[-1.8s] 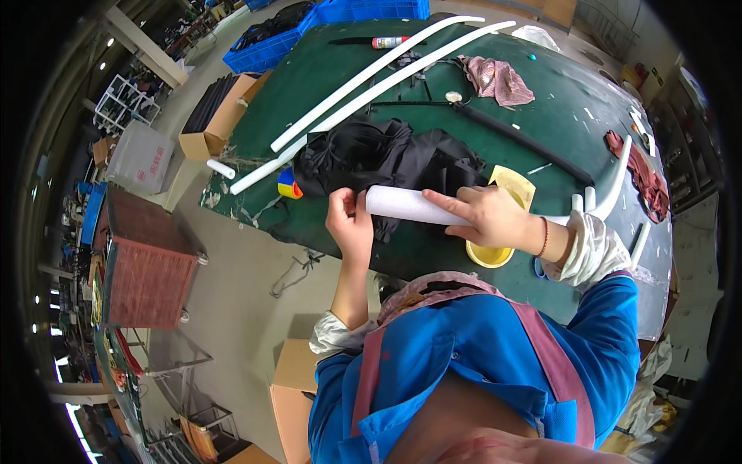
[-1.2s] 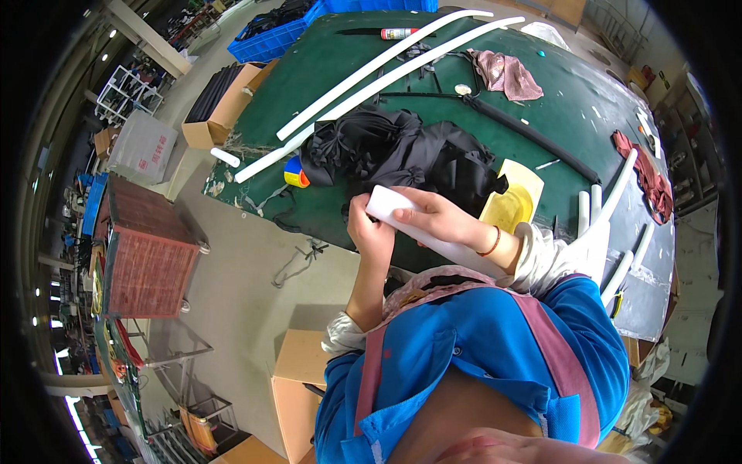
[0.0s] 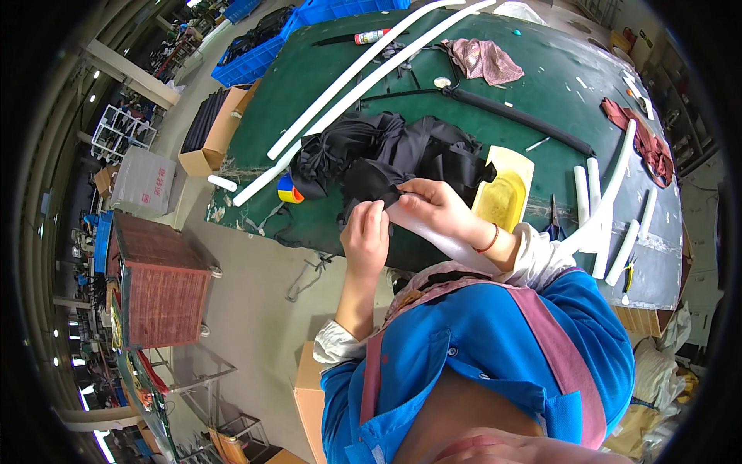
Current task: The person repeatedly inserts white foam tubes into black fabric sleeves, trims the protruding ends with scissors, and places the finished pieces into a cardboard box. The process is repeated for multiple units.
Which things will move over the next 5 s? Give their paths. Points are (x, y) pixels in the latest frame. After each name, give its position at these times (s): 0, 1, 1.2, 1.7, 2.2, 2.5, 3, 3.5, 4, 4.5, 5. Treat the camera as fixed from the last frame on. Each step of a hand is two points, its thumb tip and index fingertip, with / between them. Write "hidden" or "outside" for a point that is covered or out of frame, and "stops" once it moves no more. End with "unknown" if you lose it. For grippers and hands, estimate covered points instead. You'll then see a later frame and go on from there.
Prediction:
long white foam tube: (481, 261) (476, 260) (478, 259) (472, 267) (574, 247) (584, 239) (574, 241) (574, 242) (561, 247) (553, 245) (517, 276)
black fabric sleeve: (369, 186) (374, 199) (378, 196) (359, 201) (380, 194) (373, 188) (359, 176) (361, 172) (349, 153) (358, 159) (398, 200)
left hand: (381, 210)/(380, 201) (402, 215)/(403, 209) (406, 217)/(404, 212) (389, 190)/(376, 181) (414, 196)/(413, 192) (409, 191)/(406, 184) (431, 196)/(423, 189) (428, 190)/(421, 187) (433, 196)/(427, 187) (435, 200)/(431, 191) (394, 212)/(411, 183)
right hand: (402, 200)/(397, 193) (409, 199)/(398, 180) (414, 202)/(404, 187) (392, 208)/(388, 199) (420, 238)/(428, 215) (416, 235)/(427, 216) (434, 233)/(444, 209) (438, 237)/(438, 198) (438, 243)/(445, 197) (433, 249)/(443, 181) (439, 253)/(429, 210)

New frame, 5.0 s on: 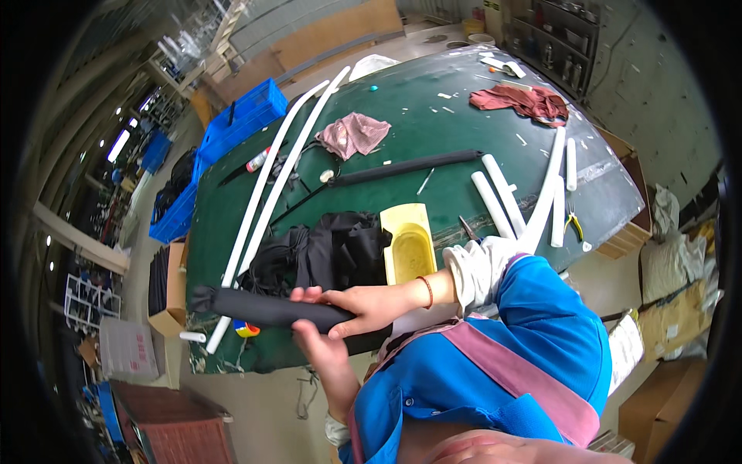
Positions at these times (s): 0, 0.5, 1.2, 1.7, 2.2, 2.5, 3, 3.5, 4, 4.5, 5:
long white foam tube: (423, 319) (418, 316) (462, 322) (457, 328) (446, 334) (442, 334) (450, 332) (447, 330) (449, 330) (446, 329) (450, 321)
black fabric sleeve: (290, 313) (288, 346) (322, 320) (348, 326) (354, 327) (353, 329) (356, 350) (360, 339) (364, 331) (364, 343) (354, 317)
left hand: (288, 324)/(298, 295) (227, 363)/(219, 354) (272, 320)/(280, 304) (276, 321)/(279, 307) (280, 301)/(292, 284) (267, 318)/(287, 299) (269, 331)/(283, 312) (296, 332)/(292, 316) (299, 332)/(298, 314) (306, 336)/(296, 331) (292, 336)/(279, 333)
right hand: (335, 338)/(323, 307) (333, 357)/(301, 328) (345, 347)/(350, 313) (309, 318)/(308, 306) (278, 293)/(283, 299) (274, 300)/(283, 307) (279, 323)/(283, 320) (297, 325)/(298, 314) (297, 322)/(298, 326) (307, 327)/(303, 324) (293, 334)/(299, 329)

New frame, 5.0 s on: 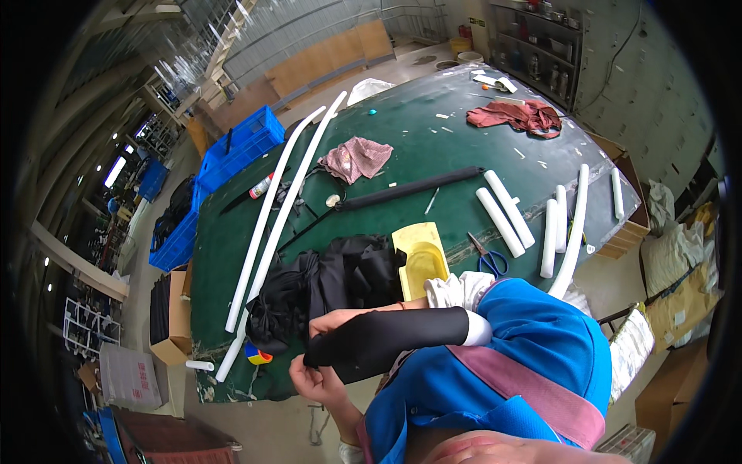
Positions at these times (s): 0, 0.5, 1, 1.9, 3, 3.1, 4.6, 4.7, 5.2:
long white foam tube: (478, 328) (473, 331) (476, 334) (466, 327) (468, 335) (468, 335) (446, 328) (435, 336) (446, 341)
black fabric sleeve: (383, 334) (374, 336) (382, 303) (365, 335) (365, 347) (364, 347) (326, 334) (321, 340) (319, 350)
left hand: (318, 358)/(305, 356) (318, 340)/(302, 335) (321, 326)/(300, 319) (292, 317)/(278, 315) (280, 330)/(280, 338) (283, 331)/(282, 339) (242, 314)/(245, 313) (233, 321)/(238, 319) (217, 342)/(223, 335)
right hand: (323, 355)/(328, 350) (315, 338)/(327, 331) (311, 319)/(322, 315) (311, 317)/(296, 302) (293, 328)/(292, 315) (295, 328)/(293, 314) (360, 358)/(354, 340) (367, 363)/(359, 350) (412, 367)/(406, 362)

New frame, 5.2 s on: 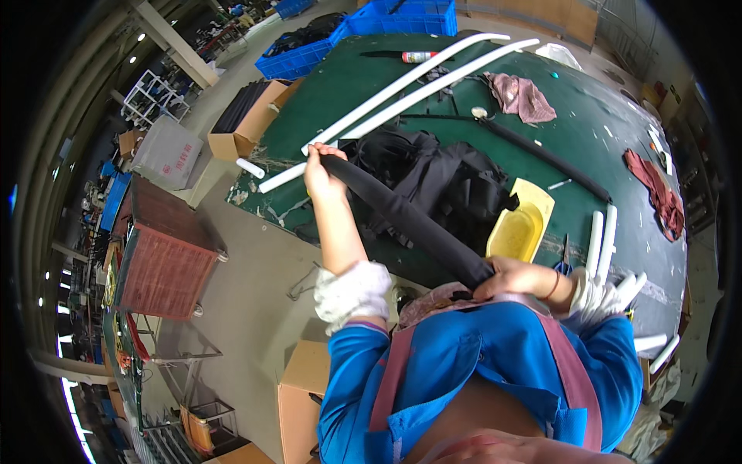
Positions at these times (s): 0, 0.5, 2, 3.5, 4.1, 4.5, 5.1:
long white foam tube: (516, 300) (504, 296) (487, 266) (536, 283) (529, 262) (553, 204) (518, 144)
black fabric sleeve: (406, 218) (401, 206) (390, 160) (392, 227) (314, 277) (420, 290) (426, 271)
left hand: (302, 148)/(315, 145) (374, 149)/(366, 139) (425, 173)/(419, 169) (296, 162)/(299, 174) (259, 257)/(254, 270) (434, 294)/(432, 270) (449, 228)/(452, 224)
right hand: (476, 299)/(468, 290) (465, 296)/(457, 278) (435, 242)/(437, 245) (486, 292)/(483, 298) (531, 280)/(527, 260) (535, 224)/(536, 196) (556, 283)/(572, 269)

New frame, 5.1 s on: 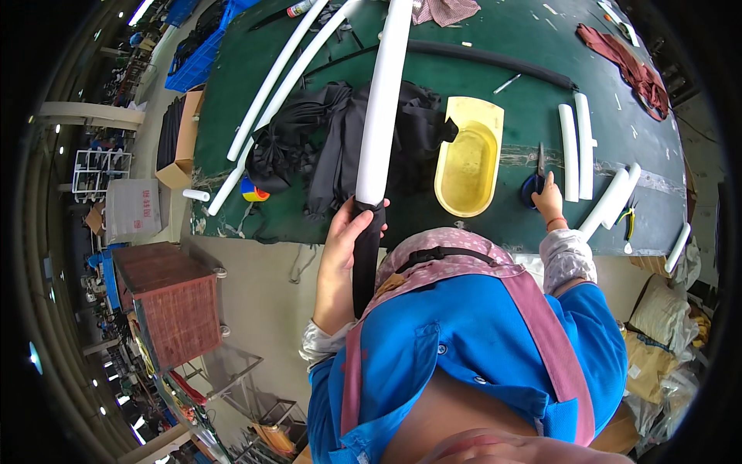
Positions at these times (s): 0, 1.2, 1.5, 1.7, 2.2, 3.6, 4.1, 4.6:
long white foam tube: (384, 99) (402, 123) (397, 128) (396, 134) (378, 115) (535, 112) stops
black fabric sleeve: (366, 255) (357, 275) (366, 289) (375, 287) (375, 287) (330, 218) (340, 219) (340, 236)
blue-handled scissors: (537, 177) (428, 230) (433, 243) (438, 254) (530, 174) (531, 195) stops
left hand: (367, 209)/(374, 196) (370, 232)/(375, 221) (346, 229)/(388, 219) (364, 193)/(407, 184) (373, 189)/(394, 183) (343, 225)/(307, 171) (257, 228)/(253, 191) (300, 212)/(287, 216)
right hand: (536, 193)/(550, 173) (412, 258)/(414, 226) (429, 261)/(430, 245) (439, 267)/(436, 262) (523, 185)/(534, 172) (340, 268)/(330, 256) (347, 280)/(347, 270) (351, 280)/(351, 272)

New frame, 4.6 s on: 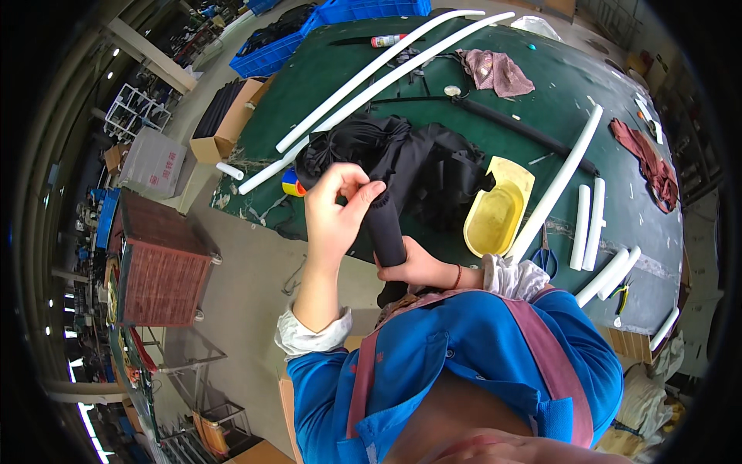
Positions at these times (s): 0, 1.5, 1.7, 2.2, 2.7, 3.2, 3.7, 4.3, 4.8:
long white foam tube: (559, 183) (559, 183) (559, 183) (559, 183) (559, 183) (562, 185) (562, 172) (453, 228) (461, 220)
black fabric sleeve: (386, 232) (399, 270) (384, 275) (329, 428) hidden hidden hidden hidden hidden
black fabric sleeve: hidden hidden hidden hidden (388, 185) (388, 185) (384, 191) (377, 185) (389, 201)
left hand: (381, 186)/(367, 186) (419, 294)/(363, 249) (395, 301)/(365, 281) (326, 406)/(312, 409) (391, 241)/(387, 234) (391, 238)/(382, 221) (382, 229)/(381, 224) (382, 207)/(384, 200) (427, 237)/(437, 225)
right hand: (381, 277)/(383, 269) (386, 267)/(384, 262) (381, 249)/(377, 240) (425, 246)/(422, 245) (475, 223)/(475, 223) (539, 242)/(534, 234) (564, 195)/(551, 172) (469, 214)/(436, 233) (445, 235)/(439, 228)

